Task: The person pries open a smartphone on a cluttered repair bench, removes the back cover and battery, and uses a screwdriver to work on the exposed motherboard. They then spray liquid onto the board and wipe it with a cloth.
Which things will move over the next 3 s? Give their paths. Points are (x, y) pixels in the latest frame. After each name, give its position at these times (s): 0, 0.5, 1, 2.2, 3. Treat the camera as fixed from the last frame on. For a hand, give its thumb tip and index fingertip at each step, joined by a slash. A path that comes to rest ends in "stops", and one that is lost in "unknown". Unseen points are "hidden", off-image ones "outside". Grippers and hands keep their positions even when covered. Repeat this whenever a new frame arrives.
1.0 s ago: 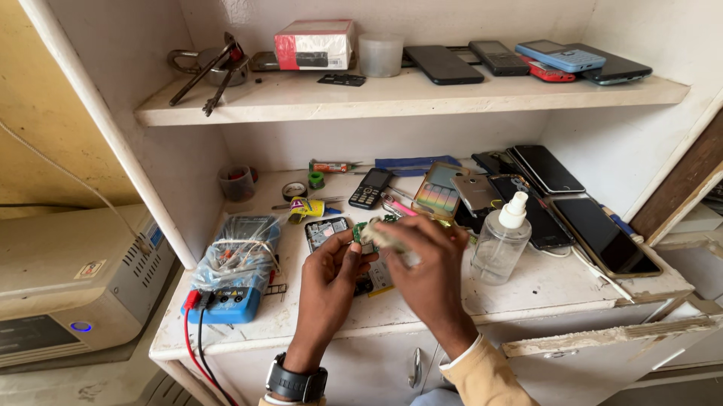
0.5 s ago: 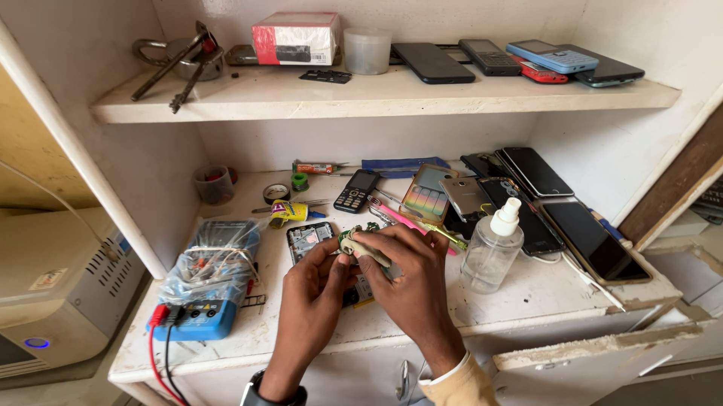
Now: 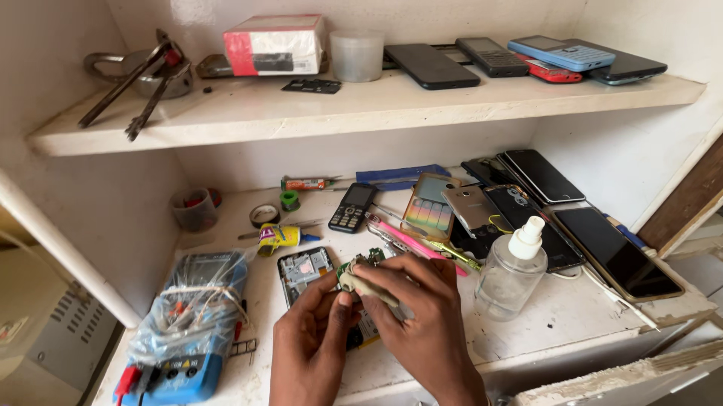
small green circuit board: (359, 268) (354, 263) (355, 259) (348, 250) (354, 252)
small beige cloth: (368, 289) (361, 285) (363, 278) (350, 276) (361, 278)
left hand: (346, 298)/(347, 270) (341, 294)/(343, 271) (345, 287)/(346, 264) (329, 272)/(334, 249) (339, 271)/(346, 250)
right hand: (366, 297)/(361, 264) (357, 297)/(356, 266) (361, 291)/(358, 258) (353, 279)/(356, 258) (366, 282)/(356, 255)

